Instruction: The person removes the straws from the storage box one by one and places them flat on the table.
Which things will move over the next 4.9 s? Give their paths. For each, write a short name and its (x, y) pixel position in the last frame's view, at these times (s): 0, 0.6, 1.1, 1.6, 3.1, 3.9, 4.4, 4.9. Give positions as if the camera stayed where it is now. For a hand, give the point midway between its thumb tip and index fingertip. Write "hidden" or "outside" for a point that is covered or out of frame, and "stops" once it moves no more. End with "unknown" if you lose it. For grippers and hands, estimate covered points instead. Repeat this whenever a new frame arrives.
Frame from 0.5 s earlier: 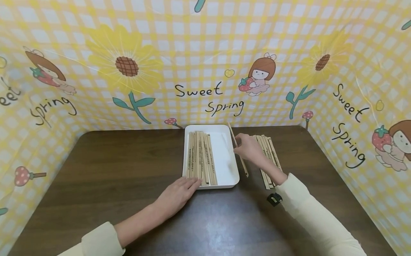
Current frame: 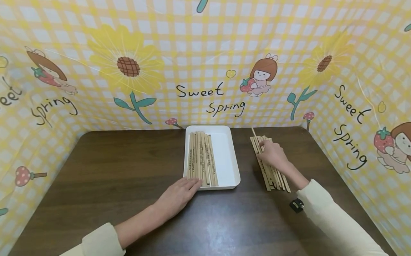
paper-wrapped straw: (262, 153) (278, 158) (284, 161) stops
right hand: (252, 149) (269, 152) (273, 156) (273, 158) (237, 151) (213, 158) (210, 164) (211, 166)

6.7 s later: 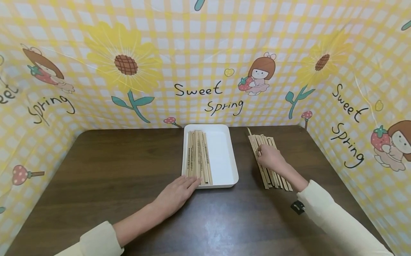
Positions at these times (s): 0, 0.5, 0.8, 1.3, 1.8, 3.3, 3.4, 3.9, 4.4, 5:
paper-wrapped straw: (258, 152) (272, 157) (276, 159) (284, 161) (288, 161) (284, 160) stops
right hand: (251, 152) (266, 156) (271, 158) (276, 156) (279, 158) (237, 150) (232, 149) (211, 152) (206, 158) (205, 162)

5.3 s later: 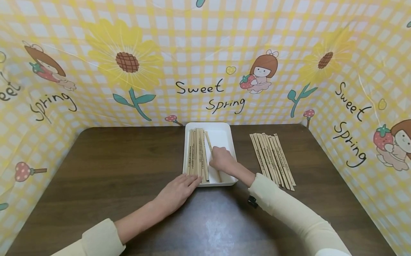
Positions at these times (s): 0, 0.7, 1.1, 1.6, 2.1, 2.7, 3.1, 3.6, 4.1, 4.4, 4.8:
paper-wrapped straw: (214, 156) (229, 148) (254, 146) (275, 151) (284, 157) (290, 160) stops
right hand: (208, 160) (221, 146) (245, 143) (265, 150) (274, 153) (279, 157) (280, 159) (280, 157) (258, 153) (241, 159) (226, 168)

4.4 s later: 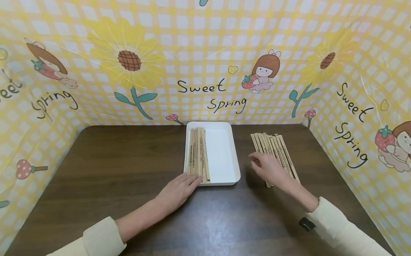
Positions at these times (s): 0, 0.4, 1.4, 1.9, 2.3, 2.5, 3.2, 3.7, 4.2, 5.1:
left hand: (190, 181) (190, 181) (191, 181) (191, 181) (193, 177) (194, 162) (191, 152) (194, 151) (193, 150) (192, 148)
right hand: (243, 159) (227, 168) (224, 178) stops

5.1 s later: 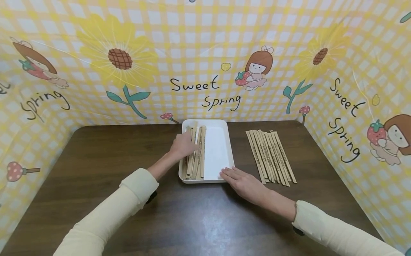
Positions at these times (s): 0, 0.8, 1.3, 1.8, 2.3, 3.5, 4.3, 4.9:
small bunch of paper-wrapped straws: (191, 150) (169, 152) (155, 159) stops
left hand: (187, 146) (165, 145) (152, 152) (149, 155) (148, 155) (148, 152) stops

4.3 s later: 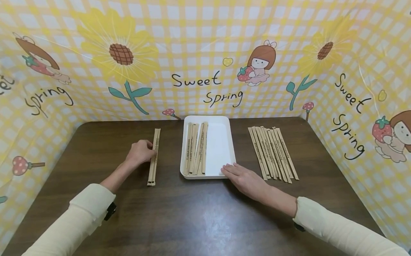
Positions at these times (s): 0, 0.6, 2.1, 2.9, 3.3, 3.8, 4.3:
paper-wrapped straw: (201, 148) (201, 148) (201, 148) (201, 148) (201, 148) (201, 145) (192, 140)
left hand: (149, 149) (149, 147) (187, 145) (191, 146) (192, 147) (191, 146) (187, 136)

